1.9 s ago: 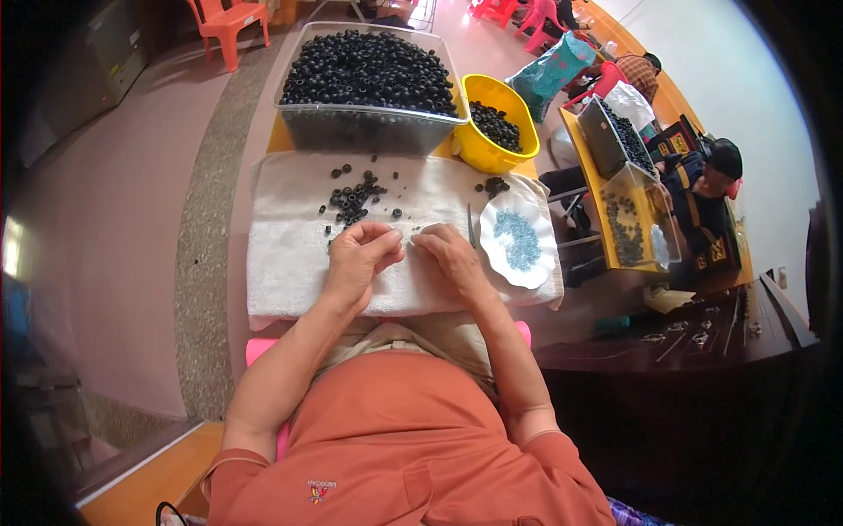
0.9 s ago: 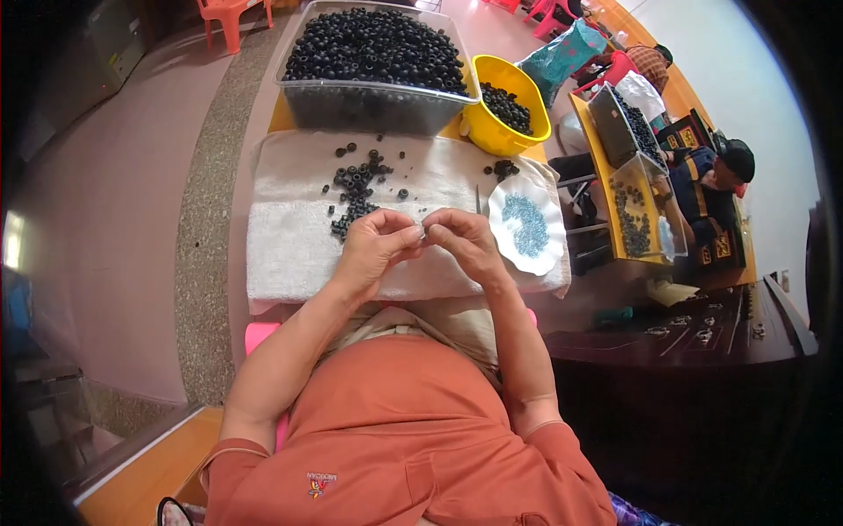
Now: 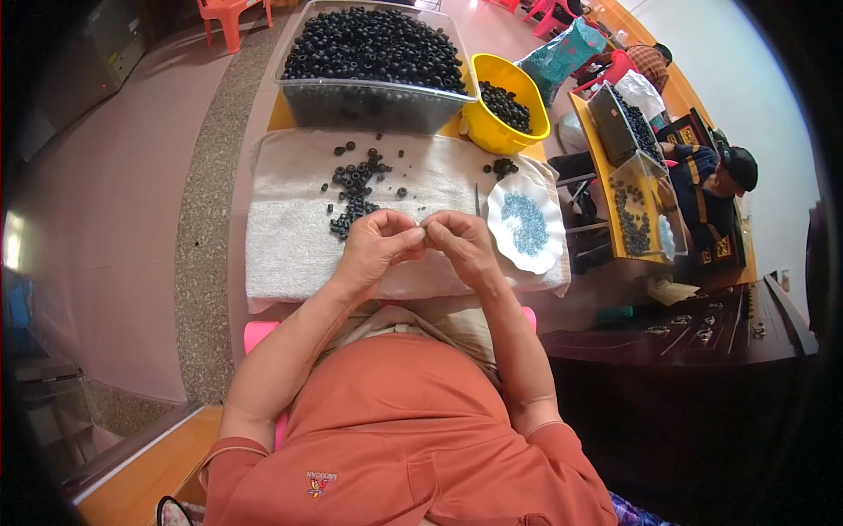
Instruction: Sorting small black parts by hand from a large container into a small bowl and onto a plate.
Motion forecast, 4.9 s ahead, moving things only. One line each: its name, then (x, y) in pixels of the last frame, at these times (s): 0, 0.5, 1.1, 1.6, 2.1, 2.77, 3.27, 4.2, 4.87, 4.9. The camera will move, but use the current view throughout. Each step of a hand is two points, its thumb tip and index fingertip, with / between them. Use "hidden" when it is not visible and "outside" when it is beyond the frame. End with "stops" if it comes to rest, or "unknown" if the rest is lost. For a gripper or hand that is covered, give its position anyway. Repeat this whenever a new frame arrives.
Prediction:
small black ring cap: (423, 229) hidden hidden hidden (439, 221) hidden hidden hidden hidden hidden
left hand: (417, 232)/(413, 227) (417, 230)/(414, 228) (414, 227)/(410, 224) (417, 231)/(413, 227) (419, 231)/(417, 227) (420, 234)/(418, 230) (445, 259)/(444, 258) (419, 233)/(418, 231) stops
right hand: (430, 228)/(422, 229) (428, 233)/(425, 224) (419, 239)/(424, 220) (421, 240)/(427, 222) (439, 229)/(443, 210) (467, 152)/(467, 140) (412, 201)/(408, 187) (412, 199)/(412, 183) (402, 199)/(402, 191) (404, 202)/(403, 193)

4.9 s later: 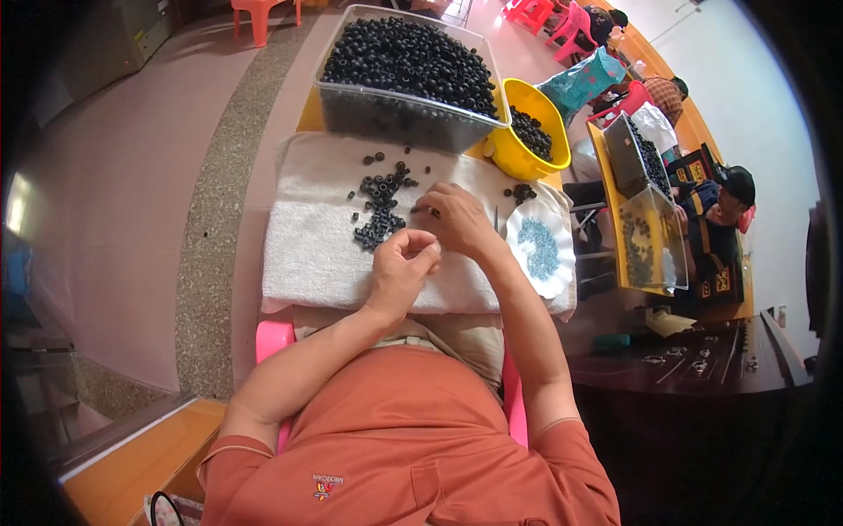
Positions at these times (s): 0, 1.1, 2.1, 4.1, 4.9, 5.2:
small black ring cap: (433, 212) (414, 210) stops
left hand: (438, 246)/(436, 244) (445, 251)/(440, 246) (448, 261)/(441, 249) unknown
right hand: (426, 217)/(425, 208) (442, 264)/(445, 246) (445, 267)/(448, 254) (528, 258)/(524, 252) (536, 241)/(534, 232) (484, 266)/(481, 259)

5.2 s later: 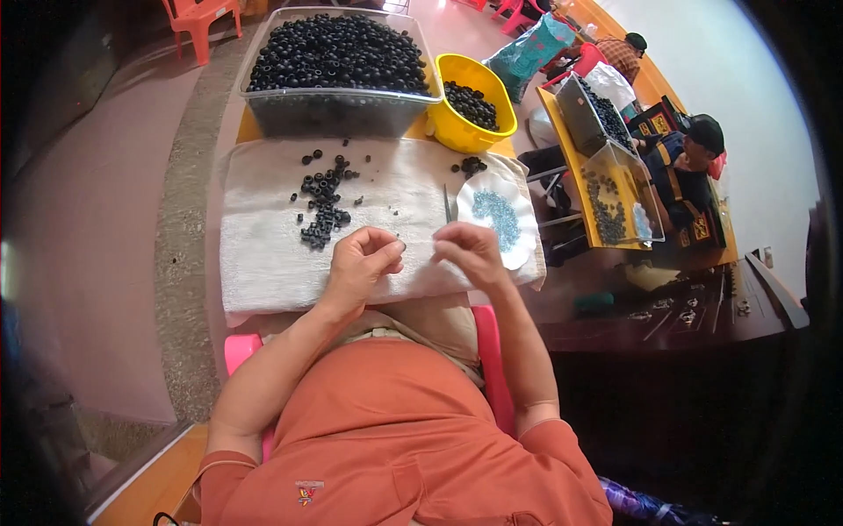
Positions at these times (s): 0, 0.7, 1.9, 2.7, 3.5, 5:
left hand: (398, 245)/(396, 244) (403, 253)/(406, 250) (389, 234)/(388, 233) (388, 233)/(385, 233) (386, 233)/(383, 232) (393, 240)/(391, 238)
right hand: (437, 246)/(433, 240) (416, 251)/(411, 252) (373, 213)/(369, 205) (378, 222)/(380, 213) (393, 229)/(389, 218) (405, 243)/(400, 233)

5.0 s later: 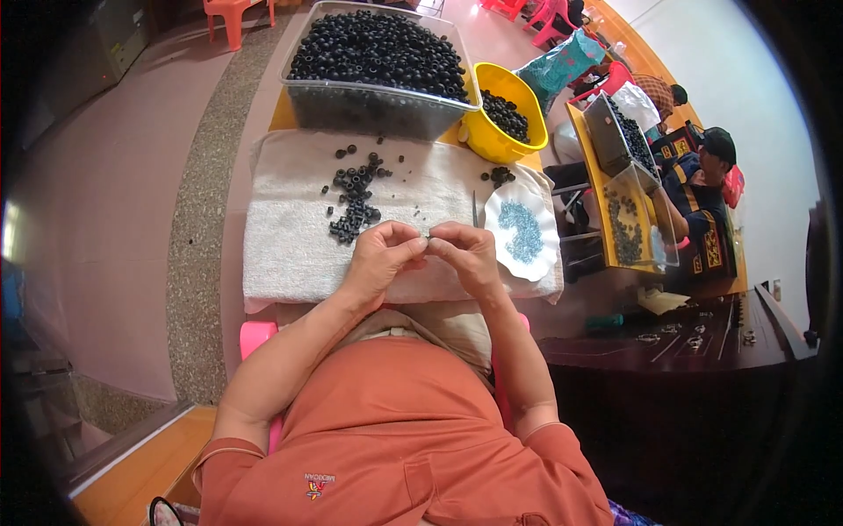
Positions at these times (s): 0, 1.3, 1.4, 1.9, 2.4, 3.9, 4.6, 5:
right hand: (432, 245)/(428, 235) (450, 233)/(442, 223) (449, 233)/(440, 223) (443, 238)/(435, 233) (444, 242)/(435, 242) (421, 246)/(427, 228) (420, 244)/(430, 227) (424, 243)/(437, 231)

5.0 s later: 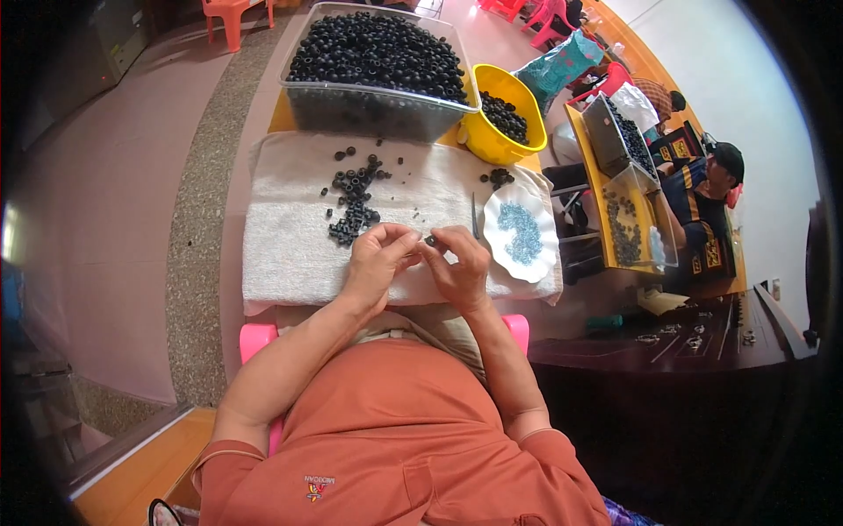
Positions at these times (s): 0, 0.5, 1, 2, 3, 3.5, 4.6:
small black ring cap: (431, 241) (466, 211) hidden hidden hidden hidden hidden
tiny black plastic insert: (387, 175) (387, 175) (387, 175) (385, 182) hidden hidden (423, 239)
right hand: (423, 245)/(435, 234) (462, 219)/(468, 204) (446, 185)/(448, 168) (388, 190)/(392, 178) (419, 249)/(416, 231) (422, 252)/(420, 231) (514, 233)/(515, 224)

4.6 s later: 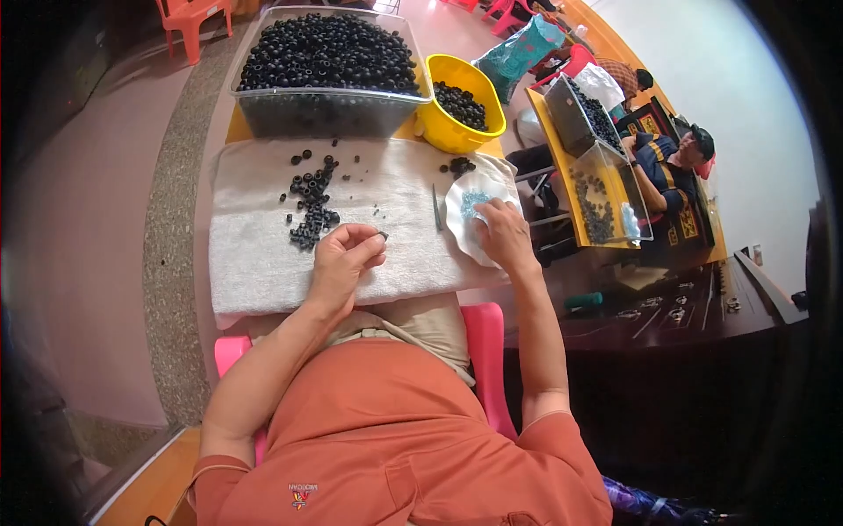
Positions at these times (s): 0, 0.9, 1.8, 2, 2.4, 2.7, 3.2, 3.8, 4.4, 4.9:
right hand: (479, 220)/(479, 211) (488, 224)/(485, 216) (485, 240)/(483, 237) (487, 239)/(483, 237) (486, 243)/(485, 238) (485, 245)/(486, 241) (483, 250)/(488, 245) (464, 243)/(468, 237) (408, 247)/(410, 239) (403, 249)/(397, 238)

